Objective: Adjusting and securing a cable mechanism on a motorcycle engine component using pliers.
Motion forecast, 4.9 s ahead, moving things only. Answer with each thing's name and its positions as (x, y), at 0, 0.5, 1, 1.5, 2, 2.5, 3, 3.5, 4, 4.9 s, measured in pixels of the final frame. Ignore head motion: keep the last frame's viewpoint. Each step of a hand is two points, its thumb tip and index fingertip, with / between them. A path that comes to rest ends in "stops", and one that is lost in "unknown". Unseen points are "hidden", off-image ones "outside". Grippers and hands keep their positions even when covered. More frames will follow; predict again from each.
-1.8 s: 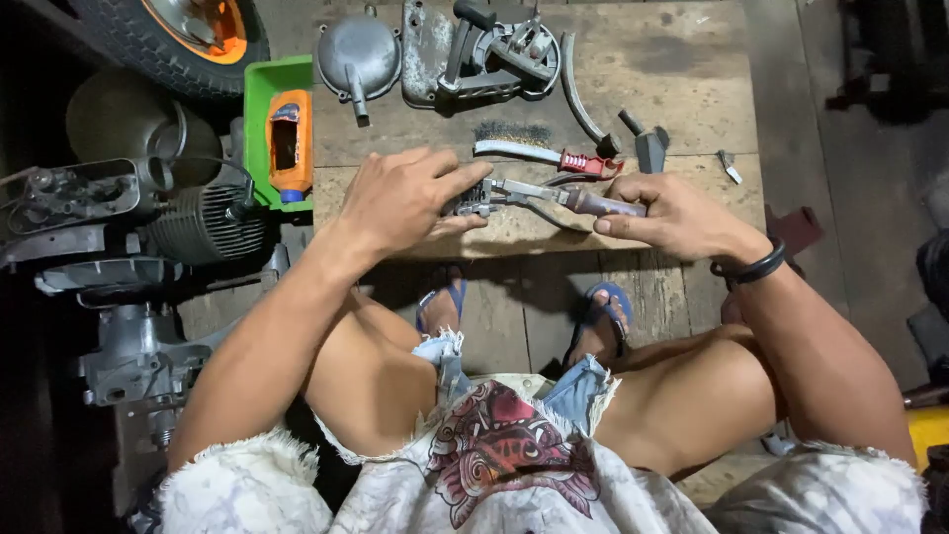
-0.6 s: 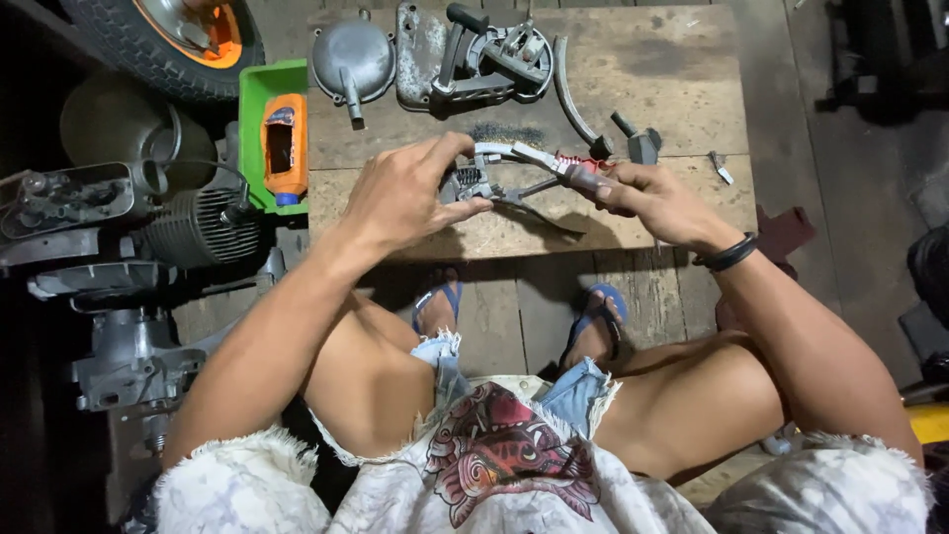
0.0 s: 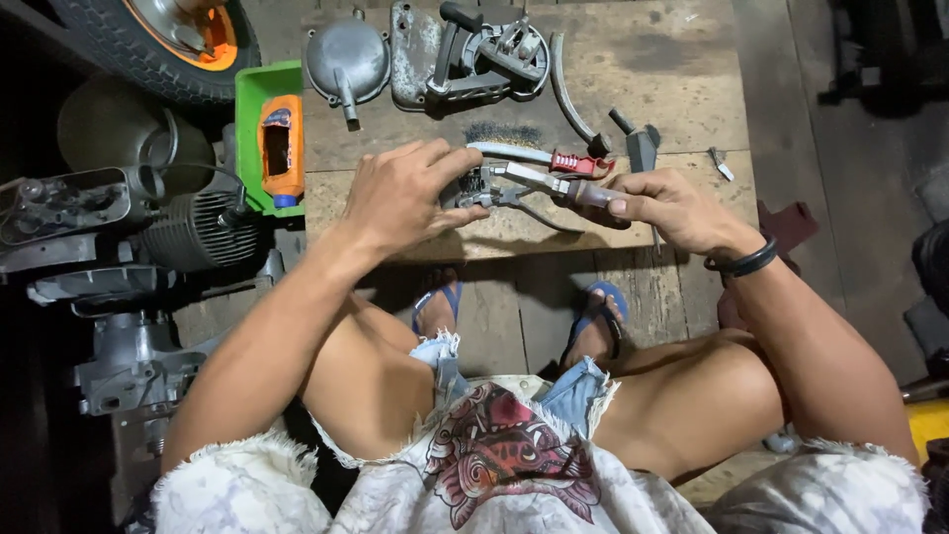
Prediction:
combination pliers with brown handles: (574, 191) (572, 195) (575, 182) (587, 188) (578, 207) (574, 187) (581, 176) (640, 118) (613, 153) (560, 188)
small metal cable mechanism with spring: (472, 188) (472, 190) (472, 195) (474, 190) (474, 197) (471, 193) (475, 184) (471, 180) (470, 180) (460, 164)
left hand: (483, 203)/(477, 156) (476, 209)/(479, 159) (477, 212)/(480, 164) (480, 208)/(480, 159) (483, 216)/(485, 172) (481, 207)/(481, 163) (482, 208)/(480, 155) (479, 204)/(474, 152) (477, 202)/(476, 152) (463, 178)/(473, 136)
right hand: (617, 205)/(632, 226) (614, 207)/(627, 228) (608, 206)/(621, 196) (630, 212)/(632, 222) (618, 210)/(635, 229) (613, 219)/(614, 205) (606, 199)/(637, 194) (690, 164)/(663, 164) (615, 208)/(637, 195) (595, 215)/(600, 219)

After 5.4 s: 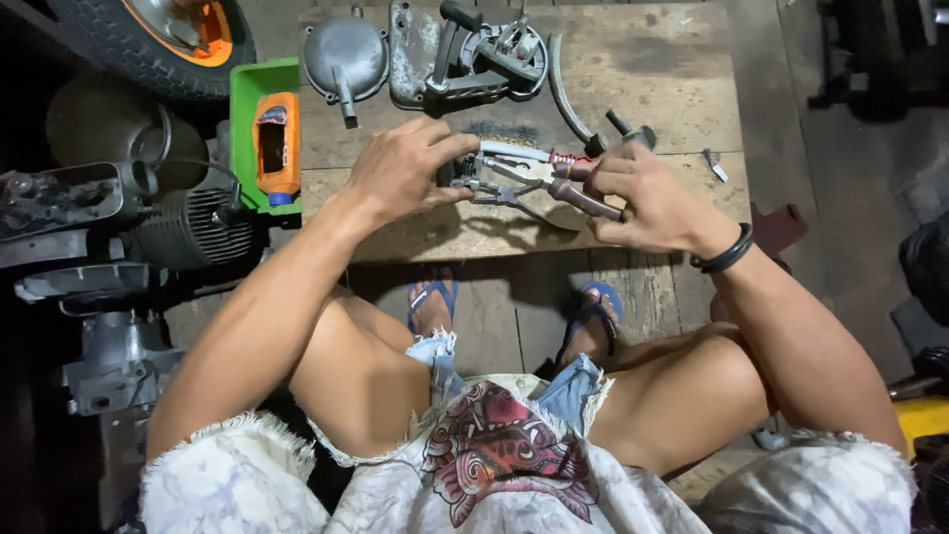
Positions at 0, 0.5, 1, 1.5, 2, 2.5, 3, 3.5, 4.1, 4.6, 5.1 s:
combination pliers with brown handles: (560, 179) (563, 162) (561, 186) (556, 193) (559, 164) (561, 188) (555, 184) (563, 162) (553, 198) stops
right hand: (594, 224)/(605, 205) (584, 197)/(599, 188) (596, 227)/(612, 223) (591, 228)/(603, 221) (590, 188)/(602, 179) (591, 223)/(601, 221) (582, 221)/(593, 209) (582, 203)/(601, 187) (587, 229)/(603, 229) (587, 227)/(600, 231) (589, 223)/(604, 223)

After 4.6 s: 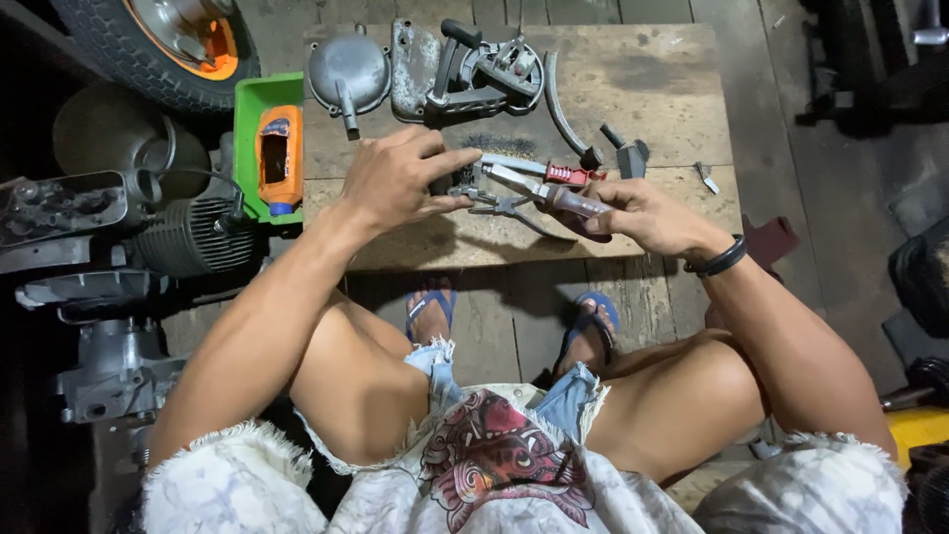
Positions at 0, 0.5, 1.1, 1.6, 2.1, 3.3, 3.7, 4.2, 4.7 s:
combination pliers with brown handles: (555, 196) (557, 195) (561, 178) (567, 207) (555, 198) (565, 189) (555, 194) (559, 179) (566, 169)
right hand: (590, 230)/(603, 234) (592, 226)/(607, 226) (588, 206)/(603, 189) (604, 239)/(620, 235) (588, 232)/(598, 233) (595, 221)/(608, 219) (592, 224)/(596, 226) (589, 206)/(604, 200) (584, 210)/(599, 197)

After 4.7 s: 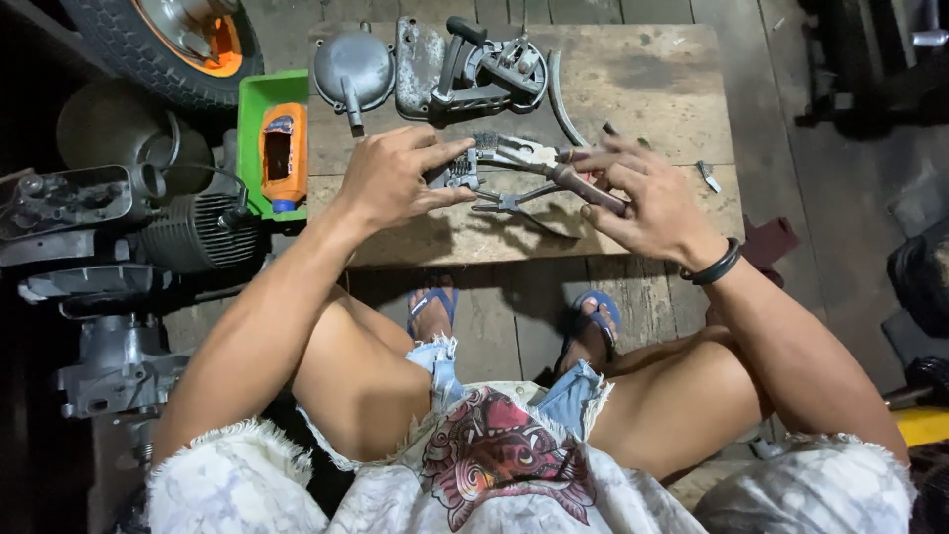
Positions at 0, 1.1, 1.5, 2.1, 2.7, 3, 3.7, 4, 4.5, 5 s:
combination pliers with brown handles: (565, 166) (561, 176) (576, 147) (558, 205) (550, 200) stops
small metal cable mechanism with spring: (458, 169) (458, 179) (449, 166) (492, 172) (492, 168) (496, 168) stops
left hand: (470, 193)/(469, 149) (465, 201)/(464, 160) (461, 187)/(459, 145) (503, 197)/(503, 146) (496, 187)/(498, 141) (500, 186)/(501, 141) (504, 190)/(504, 144) (505, 191)/(505, 147) (508, 191)/(495, 153) (505, 194)/(499, 157)
right hand: (583, 207)/(598, 194) (582, 204)/(609, 194) (597, 191)/(613, 182) (557, 214)/(568, 194) (546, 132)/(541, 148) (541, 142)/(543, 153) (529, 163)/(534, 149) (531, 165)/(536, 149) (530, 165)/(534, 150) (538, 155)/(537, 154)

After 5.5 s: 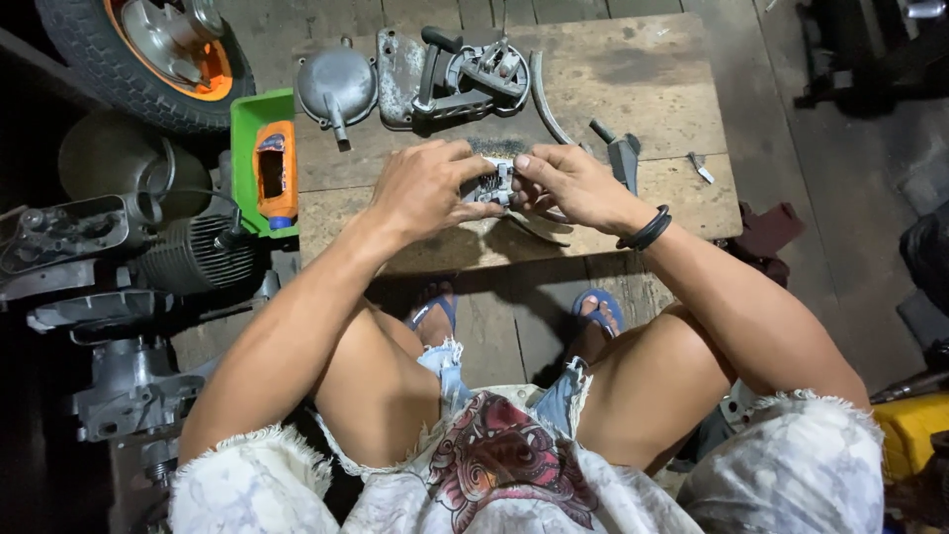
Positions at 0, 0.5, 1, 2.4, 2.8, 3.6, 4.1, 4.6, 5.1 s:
right hand: (519, 159)/(522, 189) (517, 177)/(520, 162) (520, 185)/(514, 148) (547, 171)/(512, 103) (524, 163)/(520, 168) (519, 182)/(516, 161) (516, 172)/(508, 161) (515, 178)/(514, 164) (516, 181)/(518, 164)

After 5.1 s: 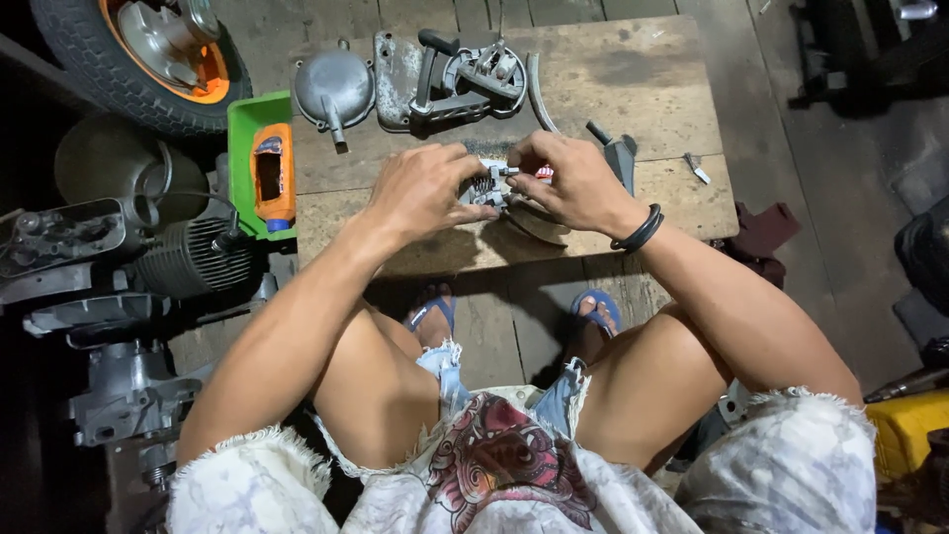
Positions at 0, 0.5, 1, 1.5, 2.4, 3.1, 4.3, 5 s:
right hand: (514, 181)/(515, 164) (518, 165)/(514, 172) (516, 185)/(516, 161) (514, 176)/(509, 171) (517, 173)/(514, 164) (521, 183)/(508, 139) (520, 173)/(506, 134) (513, 185)/(510, 163)

